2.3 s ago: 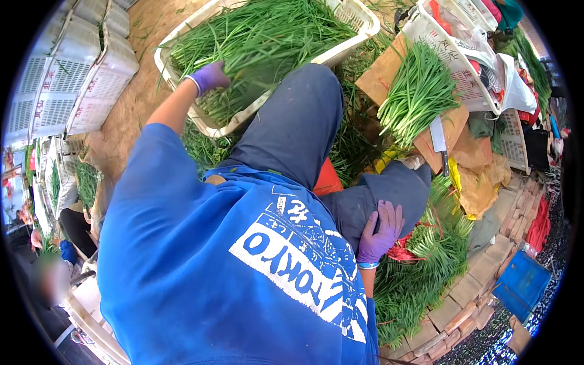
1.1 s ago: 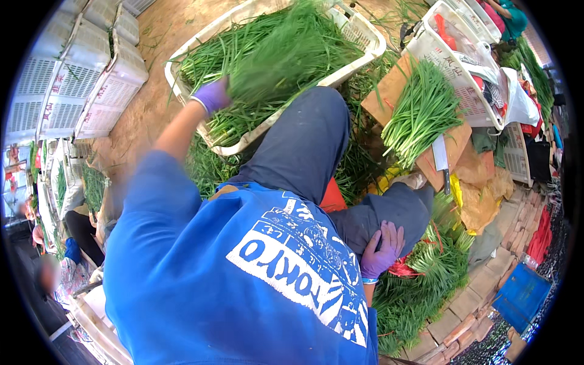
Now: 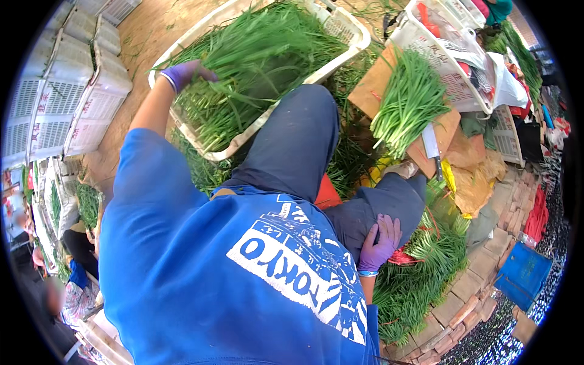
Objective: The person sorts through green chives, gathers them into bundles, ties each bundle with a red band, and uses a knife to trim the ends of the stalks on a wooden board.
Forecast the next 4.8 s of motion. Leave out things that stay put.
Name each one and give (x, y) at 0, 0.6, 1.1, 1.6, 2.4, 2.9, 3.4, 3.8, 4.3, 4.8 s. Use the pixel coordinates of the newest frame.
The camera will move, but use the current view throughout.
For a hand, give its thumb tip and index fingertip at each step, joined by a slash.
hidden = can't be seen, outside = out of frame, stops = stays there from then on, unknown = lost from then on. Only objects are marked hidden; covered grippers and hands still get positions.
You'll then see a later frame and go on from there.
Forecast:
bunch of green chives: (245, 50) (264, 78) (227, 52) (251, 61) (271, 41) (276, 16) (275, 35) (296, 26) (286, 70) (416, 193)
left hand: (213, 79)/(214, 72) (247, 123)/(224, 91) (207, 72)/(212, 73) (208, 104)/(213, 94) (268, 73)/(244, 33) (251, 117)/(244, 99) (134, 115)/(163, 83) (253, 134)/(294, 132) (291, 76)/(331, 54) (353, 217)/(384, 203)
right hand: (378, 227)/(382, 218) (378, 223)/(381, 213) (353, 173)/(350, 163) (214, 117)/(192, 80) (262, 57)/(266, 39) outside outside (390, 5)/outside (331, 150)/(352, 122) (420, 231)/(438, 180)

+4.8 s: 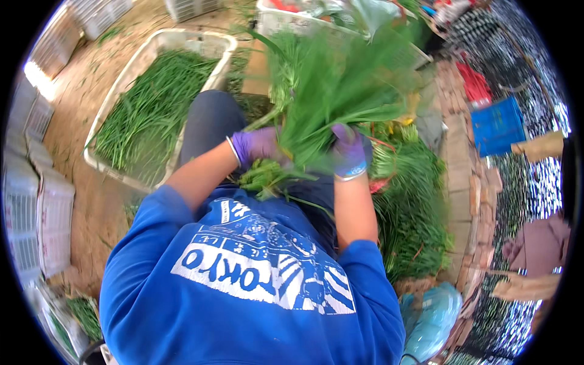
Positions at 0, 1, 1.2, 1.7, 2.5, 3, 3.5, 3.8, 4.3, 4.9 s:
bunch of green chives: (319, 105) (291, 155) (279, 164) (317, 166) (343, 199) (342, 203) (341, 202) (350, 185) stops
left hand: (288, 164)/(308, 139) (283, 147)/(293, 148) (278, 171)/(280, 165) (295, 168)/(306, 153) (330, 148)/(340, 143) (278, 194)/(293, 180) (260, 152)/(270, 157) (319, 158)/(325, 154) (282, 123)/(287, 120) (266, 124)/(273, 123)
right hand: (339, 120)/(329, 85) (294, 129)/(291, 124) (279, 158)/(281, 139) (307, 143)/(302, 132) (401, 242)/(390, 241) (419, 216)/(405, 217) (406, 219)/(404, 210) (401, 220)/(400, 210) (395, 226)/(395, 215) (392, 226)/(390, 215)

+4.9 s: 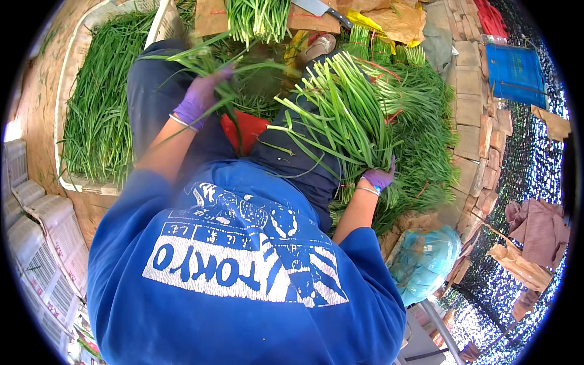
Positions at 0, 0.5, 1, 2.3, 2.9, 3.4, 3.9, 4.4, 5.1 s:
bunch of green chives: (349, 119) (346, 117) (346, 114) (343, 114) (342, 113) (331, 115) (338, 118) (321, 119) (320, 123)
left hand: (228, 72)/(237, 67) (277, 108)/(286, 110) (293, 161)/(294, 143) (263, 104)/(252, 98) (276, 98)/(286, 81) (273, 138)/(270, 143) (308, 101)/(315, 100) (225, 74)/(239, 73) (271, 105)/(264, 99)
right hand: (395, 164)/(392, 150) (397, 164)/(394, 151) (400, 162)/(398, 149) (397, 159)/(394, 146) (392, 156)/(388, 142) (390, 145)/(387, 133) (413, 134)/(408, 134) (395, 127)/(390, 126) (392, 132)/(384, 125)

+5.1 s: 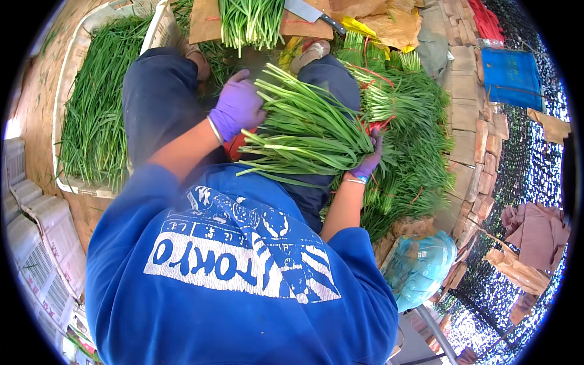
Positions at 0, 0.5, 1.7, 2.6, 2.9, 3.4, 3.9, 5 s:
bunch of green chives: (312, 130) (313, 127) (307, 134) (321, 135) (332, 134) (336, 133) (332, 118) (382, 109)
left hand: (262, 111)/(255, 105) (276, 126)/(281, 103) (209, 94)/(224, 99) (281, 131)/(287, 107) (279, 144)/(291, 123) (195, 75)/(213, 66) (295, 129)/(300, 120) (237, 76)/(238, 65)
right hand: (384, 138)/(376, 131) (387, 131)/(378, 124) (377, 127)/(370, 120) (372, 138)/(360, 126) (366, 145)/(356, 134) (366, 147)/(357, 136) (372, 151)/(366, 137) (459, 131)/(455, 114)

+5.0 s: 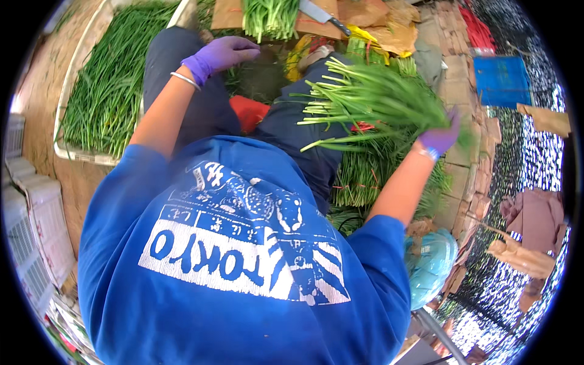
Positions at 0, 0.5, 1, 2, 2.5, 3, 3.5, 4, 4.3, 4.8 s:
bunch of green chives: (383, 99) (419, 0) outside (433, 29) (455, 60) (443, 54) (435, 44) (426, 38) (413, 19) (428, 36)
left hand: (256, 56)/(255, 50) (269, 21)/(296, 29) (222, 12)/(299, 12) (309, 35)/outside (235, 99)/(264, 85) (311, 102)/(309, 104) (324, 95)/(337, 90) (312, 90)/(326, 73) (322, 52)/(336, 66) (260, 100)/(267, 86)

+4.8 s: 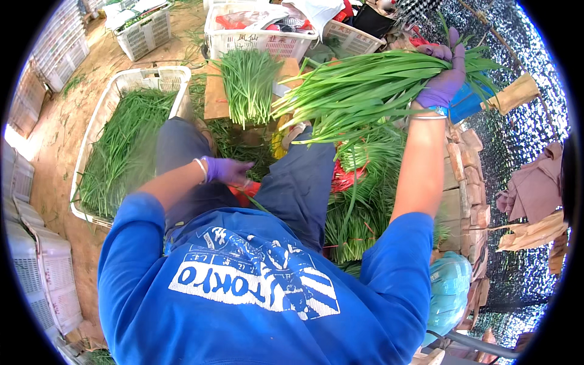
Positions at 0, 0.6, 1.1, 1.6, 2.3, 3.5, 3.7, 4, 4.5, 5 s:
bunch of green chives: (370, 89) (339, 99) (352, 97) (328, 57) (325, 51) (292, 35) (294, 35) (327, 50) (321, 49) (321, 59)
left hand: (252, 180)/(257, 167) (293, 132)/(303, 112) (245, 149)/(257, 158) (321, 169)/(340, 146) (331, 142)/(328, 97) (312, 91)/(308, 53) (304, 87)/(305, 70) (258, 166)/(254, 164) (279, 117)/(274, 90) (237, 132)/(246, 135)
right hand: (461, 47)/(449, 30) (450, 55)/(442, 35) (445, 48)/(437, 34) outside outside outside outside outside outside (389, 4)/(387, 2)

